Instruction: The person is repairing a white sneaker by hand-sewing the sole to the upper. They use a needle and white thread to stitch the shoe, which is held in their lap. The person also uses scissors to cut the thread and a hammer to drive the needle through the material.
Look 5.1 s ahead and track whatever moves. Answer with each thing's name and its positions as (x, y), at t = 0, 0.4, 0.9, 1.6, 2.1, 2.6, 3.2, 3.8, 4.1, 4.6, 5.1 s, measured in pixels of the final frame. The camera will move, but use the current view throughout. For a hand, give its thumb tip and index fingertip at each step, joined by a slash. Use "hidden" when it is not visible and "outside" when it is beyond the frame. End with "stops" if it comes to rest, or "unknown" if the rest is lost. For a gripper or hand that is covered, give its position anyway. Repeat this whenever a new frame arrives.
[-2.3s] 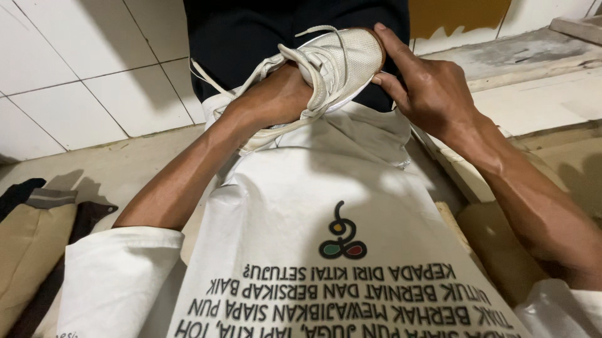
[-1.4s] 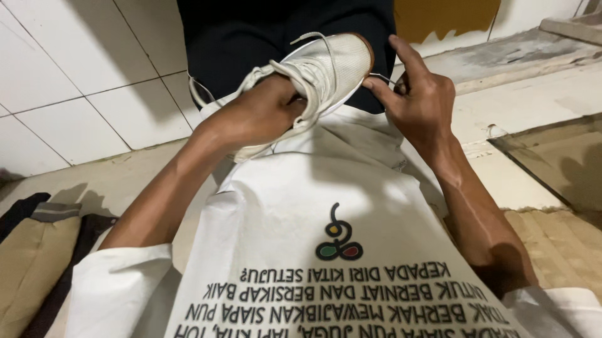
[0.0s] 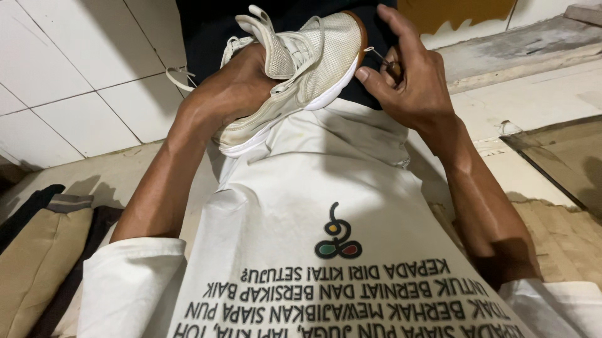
white sneaker with brown toe sole: (293, 80) (295, 82) (293, 81) (295, 86) (309, 86) (302, 99) (333, 102) (340, 82) (346, 74) (344, 61) (342, 67)
wooden-handled stitching awl: (389, 66) (387, 68) (392, 66) (375, 65) hidden hidden (433, 49) hidden hidden hidden hidden
length of white stitching thread: (369, 49) (369, 52) (369, 49) (359, 54) (397, 71) (379, 79) outside stops
left hand: (310, 90)/(324, 68) (311, 93)/(325, 74) (311, 92)/(326, 68) (316, 99)/(329, 77) (306, 108)/(323, 82) (303, 127)/(303, 83) (233, 157)/(248, 148) unknown
right hand: (365, 77)/(382, 13) (360, 81)/(377, 16) (363, 76)/(385, 12) (346, 76)/(367, 6) (436, 58)/(459, 32) (560, 49)/(551, 29) (419, 79)/(427, 30) (415, 71)/(420, 29) (418, 59)/(418, 23) (415, 41)/(413, 11) (411, 45)/(406, 19)

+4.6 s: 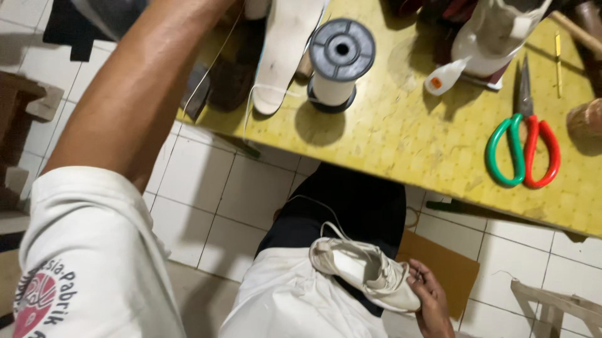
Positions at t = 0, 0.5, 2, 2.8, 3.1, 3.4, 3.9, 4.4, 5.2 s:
white sneaker with brown toe sole: (363, 272) (358, 276) (364, 265) (368, 253) (346, 253) (314, 243) (302, 230) (313, 226) (322, 239)
length of white stitching thread: (312, 200) (312, 200) hidden hidden hidden (394, 276) (361, 241) (372, 237) (399, 250)
left hand: (243, 33)/(209, 17) (253, 62)/(240, 47) (235, 215)/(247, 185) (356, 266)/(358, 256) (325, 267)/(354, 252) unknown
right hand: (410, 283)/(411, 266) (407, 286)/(406, 270) (413, 280)/(413, 263) (407, 257)/(407, 243) (383, 251)/(378, 236) (360, 237)/(347, 234) (368, 271)/(361, 272) (384, 266)/(375, 259) (427, 254)/(411, 260)

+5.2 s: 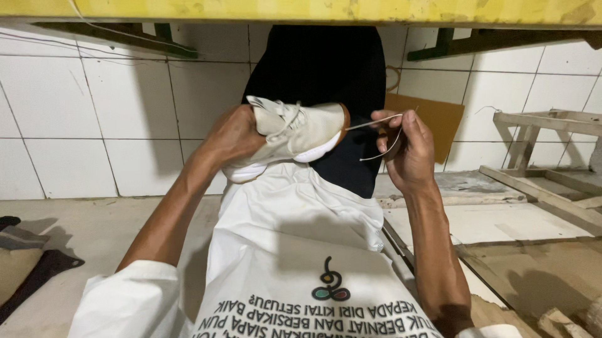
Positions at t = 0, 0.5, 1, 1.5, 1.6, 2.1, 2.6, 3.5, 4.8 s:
white sneaker with brown toe sole: (285, 136) (316, 145) (316, 142) (311, 139) (312, 139) (308, 138) (311, 136) (312, 141) (275, 186)
length of white stitching thread: (378, 122) (389, 161) (407, 155) (376, 138) (376, 138) (375, 138) (376, 139) (377, 140) (351, 147)
left hand: (278, 148)/(275, 139) (309, 162)/(295, 157) (304, 153)/(302, 150) (297, 149)/(287, 147) (286, 140)/(278, 119) (272, 130)/(269, 123) (299, 115)/(296, 120) (255, 173)/(260, 152) (279, 192)/(294, 180)
right hand: (412, 117)/(394, 129) (414, 147)/(409, 158) outside (543, 146)/(542, 147) (481, 141)/(482, 136) (387, 137)/(390, 128) (387, 139)/(388, 134) (388, 133)/(380, 129) (326, 181)/(317, 168)

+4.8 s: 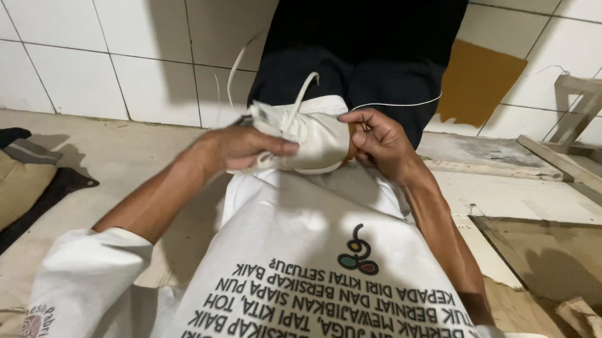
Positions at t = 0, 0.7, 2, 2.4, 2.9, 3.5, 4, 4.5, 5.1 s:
white sneaker with brown toe sole: (296, 139) (291, 149) (285, 139) (302, 123) (298, 80) (302, 87) outside outside outside
length of white stitching thread: (400, 104) (399, 117) (374, 112) (388, 115) (372, 114) (385, 88) hidden hidden hidden
left hand: (302, 148)/(320, 134) (291, 135)/(310, 138) (287, 115)/(308, 129) (308, 95)/(326, 107) (303, 36)/(315, 55) (313, 68)/(332, 71) (489, 28)/outside (417, 4)/outside outside
right hand: (356, 140)/(346, 123) (348, 146)/(339, 134) (396, 42)/(398, 38) (400, 42)/(403, 36) (382, 51)/(387, 47) (402, 53)/(402, 46) outside outside outside

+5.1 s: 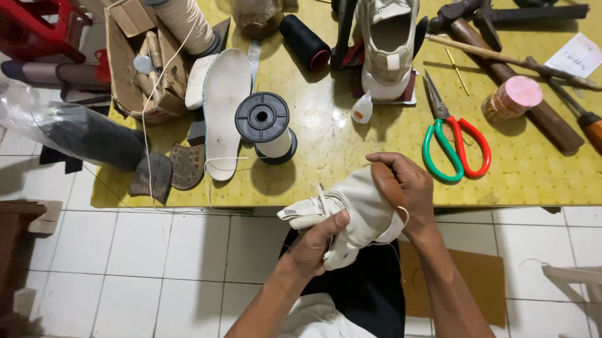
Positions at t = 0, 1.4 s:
left hand: (348, 218)/(361, 197) (341, 187)/(368, 184)

